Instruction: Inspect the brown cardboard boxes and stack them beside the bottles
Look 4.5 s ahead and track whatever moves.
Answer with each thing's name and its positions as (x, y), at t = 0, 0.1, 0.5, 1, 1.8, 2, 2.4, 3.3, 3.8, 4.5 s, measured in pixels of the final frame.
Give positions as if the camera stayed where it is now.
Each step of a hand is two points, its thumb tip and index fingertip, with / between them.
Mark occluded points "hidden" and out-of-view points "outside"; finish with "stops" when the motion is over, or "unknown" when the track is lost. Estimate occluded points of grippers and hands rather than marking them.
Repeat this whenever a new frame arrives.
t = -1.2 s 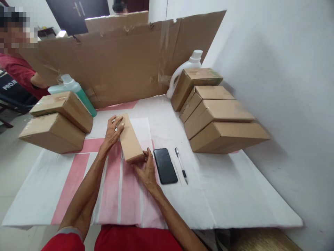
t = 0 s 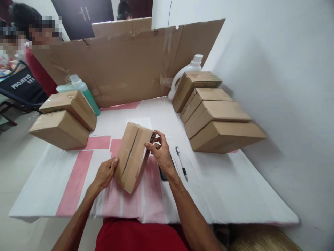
narrow cardboard box with white label: (133, 157) (134, 165) (147, 192) (148, 192) (149, 194) (150, 193) (149, 191) (148, 193) (148, 190) (148, 195)
black smartphone: (163, 174) (163, 174) (163, 174) (163, 174) (163, 174) (163, 174) (163, 174) (163, 174) (163, 174) (161, 155)
pen with black grip: (182, 163) (182, 163) (182, 163) (182, 163) (182, 163) (182, 163) (180, 158) (167, 141) (176, 148) (170, 146)
left hand: (117, 158)/(115, 170) (120, 163)/(117, 178) (126, 167)/(126, 170) (140, 158)/(139, 149) (140, 151)/(142, 151) (140, 151)/(142, 151) (148, 168)/(140, 148) stops
right hand: (146, 142)/(154, 132) (143, 144)/(152, 137) (138, 157)/(144, 154) (159, 157)/(155, 163) (143, 152)/(144, 152) (148, 149)/(150, 145) (181, 168)/(185, 173) (157, 149)/(157, 152) (180, 162)/(181, 166) (158, 167)/(167, 162)

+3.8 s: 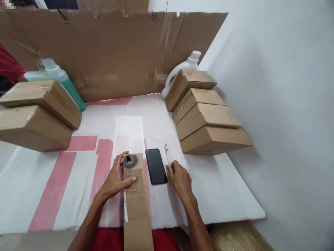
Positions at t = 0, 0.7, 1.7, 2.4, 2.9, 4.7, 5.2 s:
narrow cardboard box with white label: (136, 201) (136, 207) hidden hidden hidden (110, 199) (120, 163)
black smartphone: (156, 166) (152, 164) (138, 171) (136, 172) (141, 169) (151, 167) (151, 167)
pen with black grip: (168, 156) (162, 161) stops
right hand: (169, 165)/(170, 169) (147, 170)/(157, 164) (145, 155)/(125, 163) (143, 157)/(123, 164) (150, 158)/(131, 161) (148, 180)/(133, 161) (145, 169)/(136, 159)

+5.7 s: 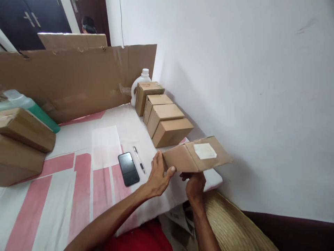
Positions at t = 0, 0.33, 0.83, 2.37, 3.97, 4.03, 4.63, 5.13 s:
narrow cardboard box with white label: (194, 156) (188, 138) stops
plain brown cardboard box: (18, 162) (18, 162) (18, 162) (66, 156) hidden (67, 208) (88, 193) (96, 183)
left hand: (173, 167)/(159, 151) (174, 152)/(161, 146) outside (51, 155)/(38, 149) (71, 225)/(79, 217) (67, 213)/(73, 204) (98, 173)/(96, 172) (106, 169)/(105, 172)
right hand: (193, 163)/(182, 166) (193, 151)/(190, 148) (135, 181)/(134, 179) (102, 165)/(103, 157) unknown

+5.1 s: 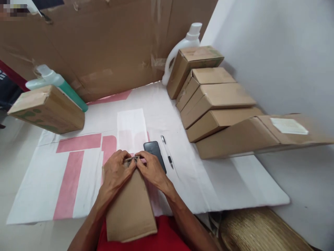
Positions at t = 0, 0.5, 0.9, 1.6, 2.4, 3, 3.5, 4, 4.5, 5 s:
pen with black grip: (167, 152) (167, 152) (167, 152) (167, 152) (166, 149) (167, 150) (157, 160) (148, 161) (166, 147) (166, 148)
left hand: (132, 159)/(131, 161) (134, 159)/(132, 161) (133, 159)/(132, 160) (139, 167)/(140, 165) (144, 169)/(138, 170) (140, 168)/(134, 165) (125, 170)/(119, 157) (132, 176)/(121, 158) stops
right hand: (138, 159)/(132, 159) (149, 155)/(145, 155) (154, 157)/(152, 161) (160, 157)/(159, 163) (167, 157)/(169, 158) (167, 155)/(169, 159) (142, 157)/(141, 158) (133, 161)/(132, 164) (155, 151)/(159, 154) (162, 158)/(166, 157)

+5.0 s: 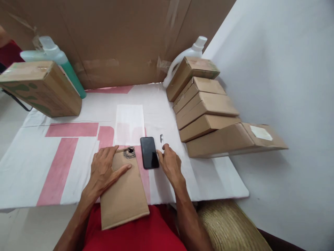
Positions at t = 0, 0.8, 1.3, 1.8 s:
plain brown cardboard box: (123, 189) (123, 189) (119, 200) (119, 201)
black smartphone: (149, 153) (154, 152) (129, 170) (132, 168)
pen with black grip: (162, 142) (162, 146) (162, 151) (162, 151)
left hand: (129, 163)/(119, 147) (128, 163)/(120, 147) (116, 161)/(118, 157) (119, 164)/(118, 158)
right hand: (157, 151)/(160, 151) (154, 153)/(147, 148) (139, 155)/(119, 172) (140, 156)/(122, 162)

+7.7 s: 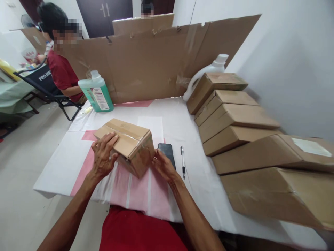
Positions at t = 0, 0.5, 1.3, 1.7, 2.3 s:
cardboard box with green print: (127, 145) (136, 167) (148, 190) stops
left hand: (118, 153)/(119, 135) (126, 139)/(121, 143) (132, 161)/(128, 151) (132, 155)/(132, 151) (133, 150)/(135, 148)

